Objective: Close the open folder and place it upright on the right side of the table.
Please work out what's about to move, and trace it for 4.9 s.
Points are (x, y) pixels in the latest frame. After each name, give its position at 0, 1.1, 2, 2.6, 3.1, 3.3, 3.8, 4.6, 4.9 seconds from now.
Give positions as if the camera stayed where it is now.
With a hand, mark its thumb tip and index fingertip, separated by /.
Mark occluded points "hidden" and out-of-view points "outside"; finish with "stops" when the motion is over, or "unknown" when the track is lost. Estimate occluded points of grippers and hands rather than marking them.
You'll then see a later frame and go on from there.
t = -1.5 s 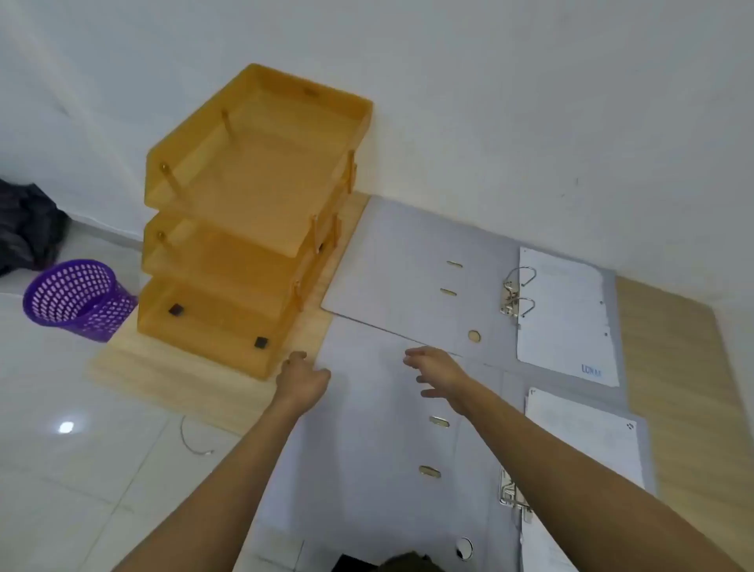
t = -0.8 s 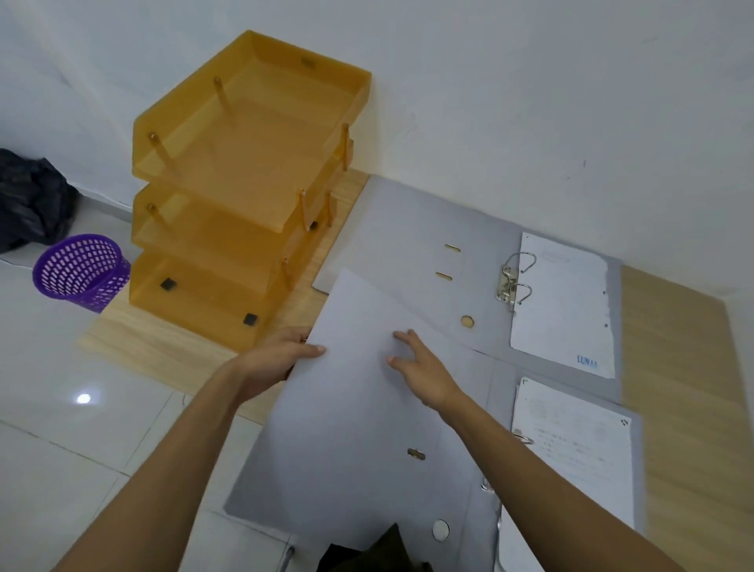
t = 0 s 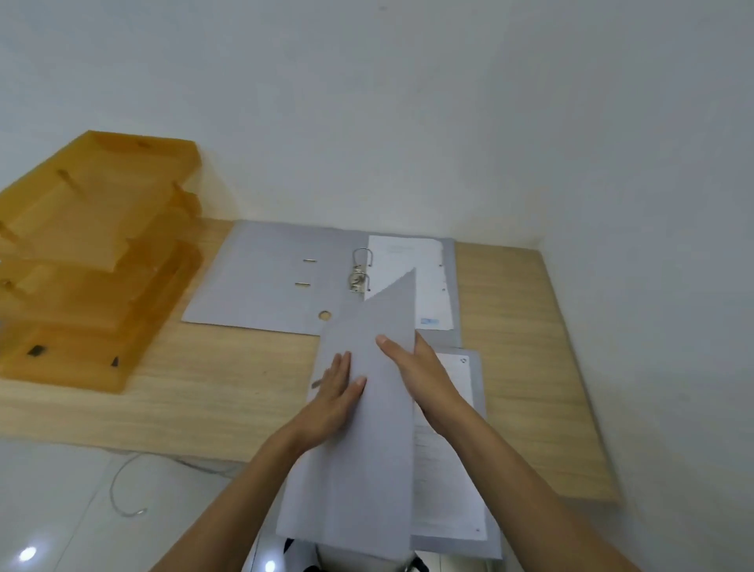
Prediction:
grey lever arch folder: (383, 442) (416, 442) (463, 350) (564, 312) (596, 275) (605, 264) (608, 241) stops
left hand: (363, 375)/(345, 348) (356, 383)/(367, 411) (486, 325)/(492, 312) (541, 355)/(545, 282) (573, 321)/(568, 268) (591, 306)/(574, 255) (594, 291)/(579, 245) (505, 318)/(509, 318) (408, 324)/(417, 323)
right hand: (380, 335)/(382, 327) (419, 414)/(431, 397) (483, 299)/(510, 280) (565, 344)/(583, 299) (597, 304)/(610, 300) (610, 301)/(617, 305) (601, 307)/(613, 287) (543, 319)/(534, 306) (450, 313)/(443, 308)

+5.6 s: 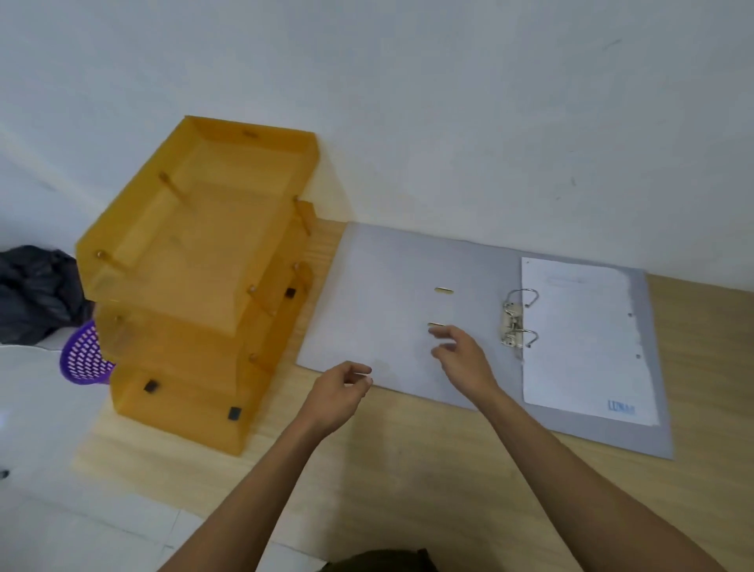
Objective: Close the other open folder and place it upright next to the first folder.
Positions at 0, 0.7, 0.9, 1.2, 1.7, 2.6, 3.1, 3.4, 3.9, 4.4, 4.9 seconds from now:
grey lever arch folder: (483, 330) (480, 338) (484, 372) (482, 385) (457, 380) (543, 385) (553, 402) (549, 403) (555, 410) (556, 409) (587, 344)
left hand: (369, 376)/(371, 371) (337, 364)/(319, 337) (332, 378)/(309, 349) (330, 375)/(306, 359) (306, 334)/(308, 332) (518, 387)/(486, 344) (514, 414)/(476, 385) (515, 427)/(475, 392) (507, 392)/(505, 415) (563, 388)/(578, 388) (659, 411)/(631, 358)
right hand: (436, 353)/(428, 334) (415, 367)/(431, 320) (421, 412)/(434, 356) (383, 391)/(398, 360) (347, 332)/(364, 316) (634, 362)/(631, 343) (577, 416)/(578, 369) (574, 460)/(573, 396) (559, 438)/(572, 409) (579, 377)/(585, 361) (647, 356)/(663, 302)

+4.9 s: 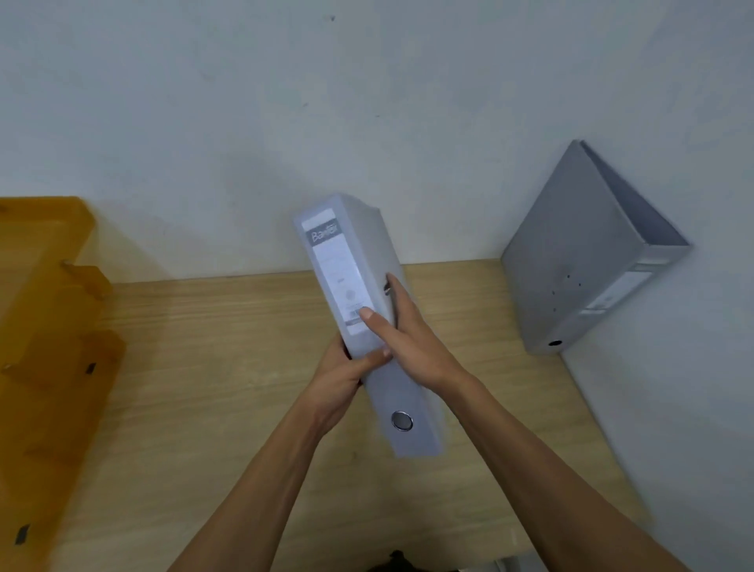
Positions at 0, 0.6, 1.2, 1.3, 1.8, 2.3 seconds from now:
grey lever arch folder: (371, 321) (483, 311) (568, 286) (569, 280) (562, 262) (557, 256)
left hand: (394, 345)/(383, 318) (477, 380)/(452, 317) (565, 352)/(527, 283) (567, 345)/(528, 276) (564, 321)/(527, 260) (554, 314)/(525, 259)
right hand: (363, 307)/(385, 271) (475, 358)/(477, 322) (590, 330)/(585, 306) (587, 325)/(590, 304) (581, 308)/(588, 302) (578, 302)/(585, 308)

